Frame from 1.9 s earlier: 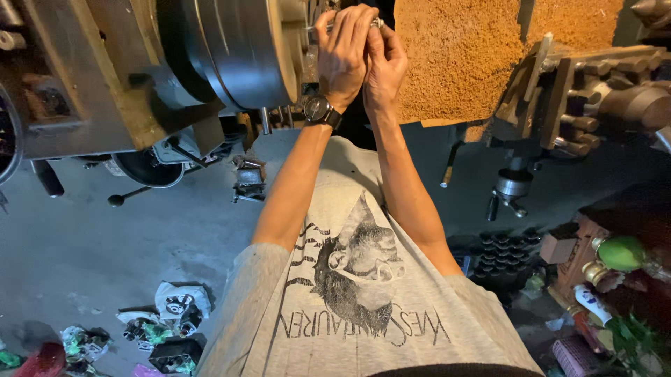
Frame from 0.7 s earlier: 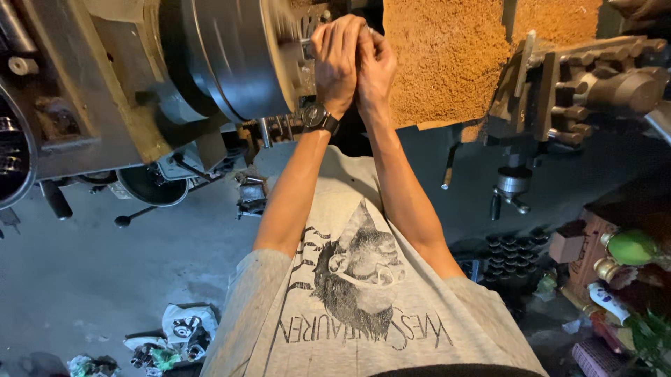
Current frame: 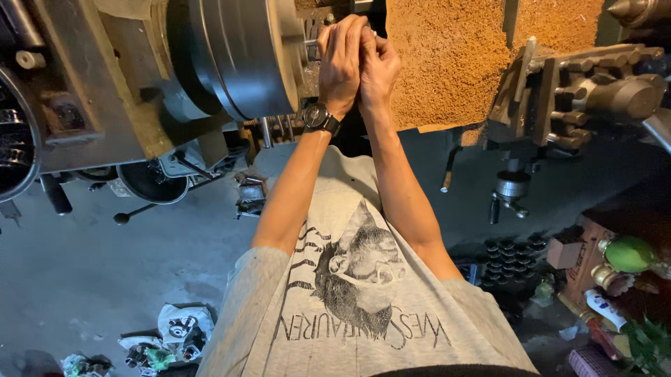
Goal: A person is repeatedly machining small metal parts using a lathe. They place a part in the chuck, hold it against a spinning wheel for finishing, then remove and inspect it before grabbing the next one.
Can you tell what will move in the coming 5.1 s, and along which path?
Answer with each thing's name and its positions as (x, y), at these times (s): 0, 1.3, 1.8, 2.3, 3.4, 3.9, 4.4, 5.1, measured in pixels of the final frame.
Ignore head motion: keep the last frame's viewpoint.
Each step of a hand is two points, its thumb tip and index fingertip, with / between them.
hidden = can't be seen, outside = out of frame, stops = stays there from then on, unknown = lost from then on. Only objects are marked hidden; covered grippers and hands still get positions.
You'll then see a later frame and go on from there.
small slotted metal ring: (371, 32) (371, 31) (368, 31) (370, 33) (371, 48) (409, 78) (382, 35) (371, 31)
left hand: (363, 39)/(364, 19) (362, 35)/(364, 22) (365, 37)/(365, 22) (365, 36)/(364, 22) (366, 64)/(361, 35) (382, 108)/(383, 92) (372, 62)/(361, 36) (365, 36)/(364, 18)
right hand: (366, 34)/(360, 35) (365, 32)/(359, 34) (365, 36)/(365, 25) (364, 38)/(357, 31) (380, 35)/(377, 32) (400, 83)/(420, 67) (386, 43)/(385, 22) (367, 35)/(362, 30)

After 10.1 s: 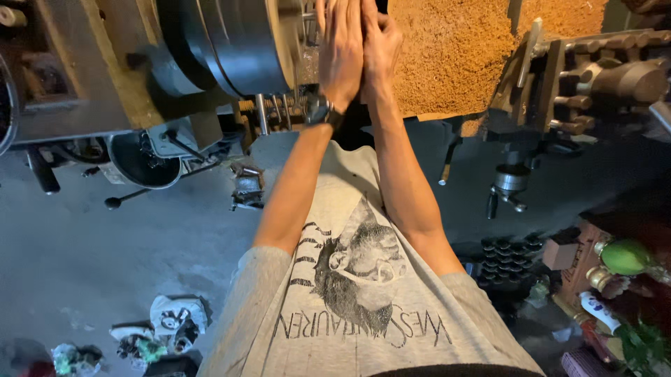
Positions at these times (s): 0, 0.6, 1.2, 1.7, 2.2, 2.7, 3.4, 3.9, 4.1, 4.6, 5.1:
small slotted metal ring: hidden (398, 100) (311, 149) (143, 197) hidden hidden hidden hidden hidden hidden hidden
small slotted metal ring: hidden hidden hidden hidden hidden outside (374, 130) (383, 15) (368, 10) (369, 5) (367, 4)
left hand: (356, 22)/outside (365, 120)/(371, 107) (314, 154)/(311, 152) (141, 188)/(136, 190) outside outside (368, 125)/(369, 120) (370, 43)/(354, 6) (355, 17)/outside (362, 10)/outside (363, 7)/outside
right hand: (368, 7)/(360, 20) (388, 104)/(406, 85) (334, 157)/(331, 128) (358, 145)/(362, 129) (352, 142)/(354, 130) (358, 141)/(360, 129) (378, 137)/(377, 122) (384, 22)/(385, 11) (367, 22)/(366, 7) (366, 11)/(359, 9) (365, 9)/(359, 9)

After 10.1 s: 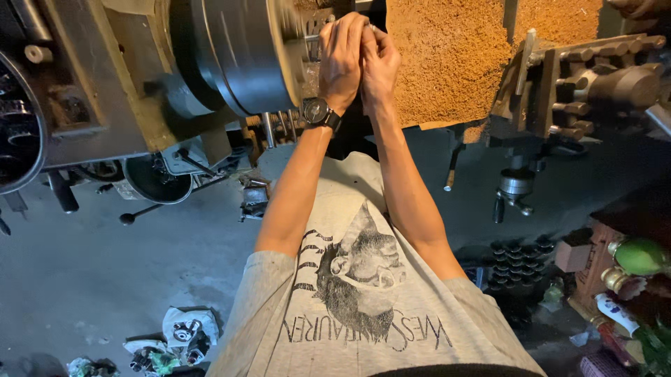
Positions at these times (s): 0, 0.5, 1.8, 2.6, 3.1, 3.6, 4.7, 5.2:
small slotted metal ring: (370, 28) (369, 30) (368, 27) (369, 27) (369, 26) hidden (410, 146) (398, 144)
left hand: (365, 33)/(365, 18) (363, 35)/(365, 18) (363, 33)/(365, 17) (362, 31)/(364, 16) (364, 32)/(363, 15) (357, 33)/(357, 14) (403, 149)/(407, 131) (394, 153)/(395, 130)
right hand: (365, 30)/(364, 26) (364, 38)/(360, 27) (365, 31)/(360, 26) (364, 35)/(362, 24) (365, 31)/(361, 29) (367, 29)/(367, 54) (411, 145)/(419, 132) (398, 150)/(405, 137)

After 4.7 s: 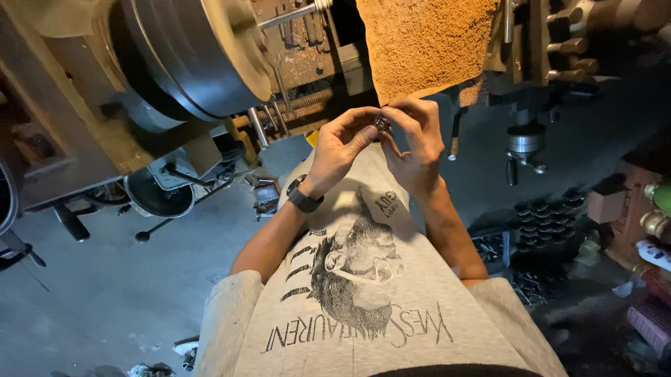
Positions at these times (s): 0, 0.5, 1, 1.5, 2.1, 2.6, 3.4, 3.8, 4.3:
small slotted metal ring: (382, 124) (369, 124) (354, 74) (324, 3) (322, 1) (320, 0) outside outside hidden
left hand: (376, 128)/(379, 108) (369, 133)/(366, 109) (354, 92)/(348, 74) (318, 9)/outside (312, 7)/outside (313, 5)/outside (316, 3)/outside (315, 3)/outside (339, 150)/(334, 142)
right hand: (381, 123)/(385, 107) (368, 130)/(371, 116) (353, 79)/(354, 67) (323, 11)/(320, 3) (318, 11)/(312, 5) (318, 6)/(317, 3) (318, 4)/(317, 2) (319, 2)/(316, 6) (410, 52)/(414, 50)

